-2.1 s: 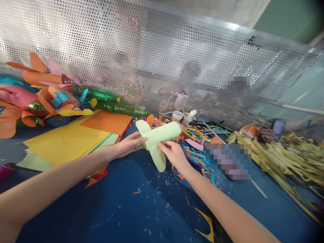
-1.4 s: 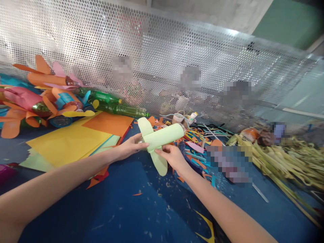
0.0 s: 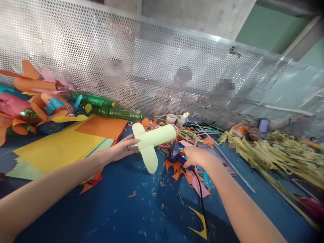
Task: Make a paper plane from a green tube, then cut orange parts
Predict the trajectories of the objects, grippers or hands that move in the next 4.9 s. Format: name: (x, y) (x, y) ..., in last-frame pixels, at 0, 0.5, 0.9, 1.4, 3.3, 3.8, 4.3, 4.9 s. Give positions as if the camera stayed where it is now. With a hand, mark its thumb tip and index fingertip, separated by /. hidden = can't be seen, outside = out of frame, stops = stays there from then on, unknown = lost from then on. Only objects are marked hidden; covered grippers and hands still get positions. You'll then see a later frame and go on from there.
light green paper-wrapped bottle plane: (155, 138) (155, 136) (154, 137) (160, 148) (140, 134) (135, 131) (129, 129) (130, 128)
blue hot glue gun: (177, 155) (188, 148) (183, 146) hidden (185, 147) stops
left hand: (139, 141)/(143, 135) (139, 140)/(142, 135) (138, 140)/(142, 135) (140, 146)/(146, 134) (123, 120)/(127, 123) unknown
right hand: (186, 168)/(187, 163) (198, 157)/(195, 155) (194, 154)/(190, 152) (179, 140)/(171, 137) (164, 147)/(157, 151) (157, 160)/(156, 163) stops

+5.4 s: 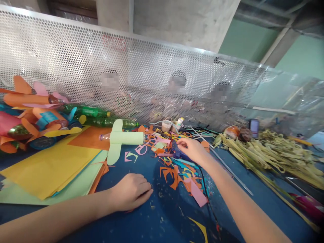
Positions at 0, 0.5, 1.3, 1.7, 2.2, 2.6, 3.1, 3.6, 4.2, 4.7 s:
pink paper piece: (187, 151) (188, 151) (180, 139) (170, 150) (156, 174) (157, 176) (192, 133) hidden hidden hidden
orange paper sheet: (91, 138) (91, 138) (91, 138) (91, 138) (91, 138) (91, 138) (91, 138) (91, 138) (91, 138) (98, 139)
left hand: (151, 191)/(146, 196) (152, 190)/(147, 195) (151, 190)/(147, 194) (148, 174)/(151, 168) (148, 169)/(149, 168) (148, 168)/(147, 171) (147, 170)/(149, 168) (147, 173)/(149, 173) (125, 153)/(120, 156) (93, 148)/(96, 142)
right hand: (179, 146)/(176, 145) (187, 149)/(186, 148) (183, 137)/(181, 136) (172, 147)/(167, 144) (156, 168)/(151, 166) (159, 170)/(159, 173) (195, 134)/(193, 129) (181, 143)/(177, 143) (152, 156)/(151, 156) (146, 168)/(147, 170)

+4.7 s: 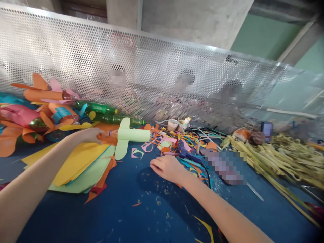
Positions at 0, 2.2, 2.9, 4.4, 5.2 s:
orange paper sheet: (107, 134) hidden (140, 138) (151, 172) (150, 167)
right hand: (153, 165)/(153, 166) (147, 136)/(144, 127) (156, 132)/(154, 128) (166, 214)/(167, 204) (167, 183)/(165, 180)

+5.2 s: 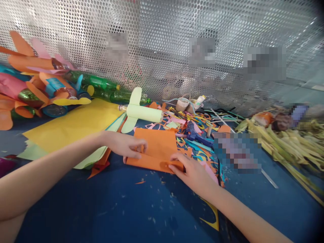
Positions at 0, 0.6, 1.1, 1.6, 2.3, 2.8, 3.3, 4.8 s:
left hand: (142, 158)/(144, 155) (138, 159)/(143, 155) (168, 213)/(173, 175) (166, 222)/(165, 178) (168, 219)/(164, 177) (169, 213)/(165, 176) (167, 212)/(163, 176) (167, 203)/(163, 180)
right hand: (173, 165)/(171, 162) (173, 164)/(172, 163) (172, 164)/(171, 163) (172, 164)/(171, 163) (172, 163)/(171, 162) (171, 163)/(172, 162) (171, 163)/(173, 160) (170, 175)/(165, 173)

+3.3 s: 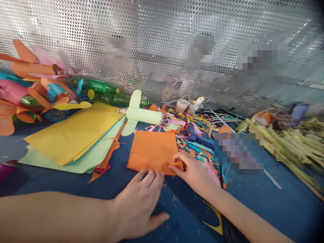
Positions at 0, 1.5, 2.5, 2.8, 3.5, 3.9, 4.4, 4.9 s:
left hand: (169, 216)/(165, 178) (169, 207)/(165, 183) (158, 206)/(146, 177) (152, 198)/(138, 176) (149, 194)/(134, 173) (152, 200)/(155, 171) (148, 200)/(134, 173) (149, 200)/(136, 172)
right hand: (172, 165)/(174, 163) (171, 178)/(166, 176) (172, 178)/(172, 183) (174, 178)/(174, 183) (187, 178)/(187, 185) (176, 179)/(167, 173) (178, 176)/(183, 184) (181, 177)/(185, 185)

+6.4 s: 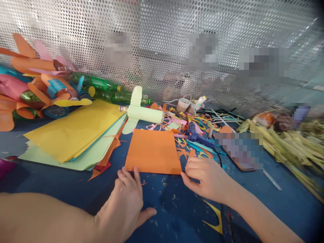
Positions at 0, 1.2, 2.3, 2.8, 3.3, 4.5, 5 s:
orange paper sheet: (153, 152) (162, 149) (167, 146) (168, 149) (169, 165) (167, 158) (163, 138)
yellow and red handled scissors: (200, 122) (200, 122) hidden hidden hidden (206, 93) hidden
left hand: (145, 202)/(134, 170) (162, 162)/(166, 134) (152, 143)/(157, 136) (153, 143)/(157, 142) (158, 148)/(161, 148) (155, 143)/(157, 146) (149, 134)/(150, 134)
right hand: (183, 173)/(187, 182) (175, 169)/(175, 168) (197, 143)/(194, 144) (206, 137)/(197, 143) (186, 108)/(187, 106) (222, 78)/(212, 79) (197, 126)/(191, 125)

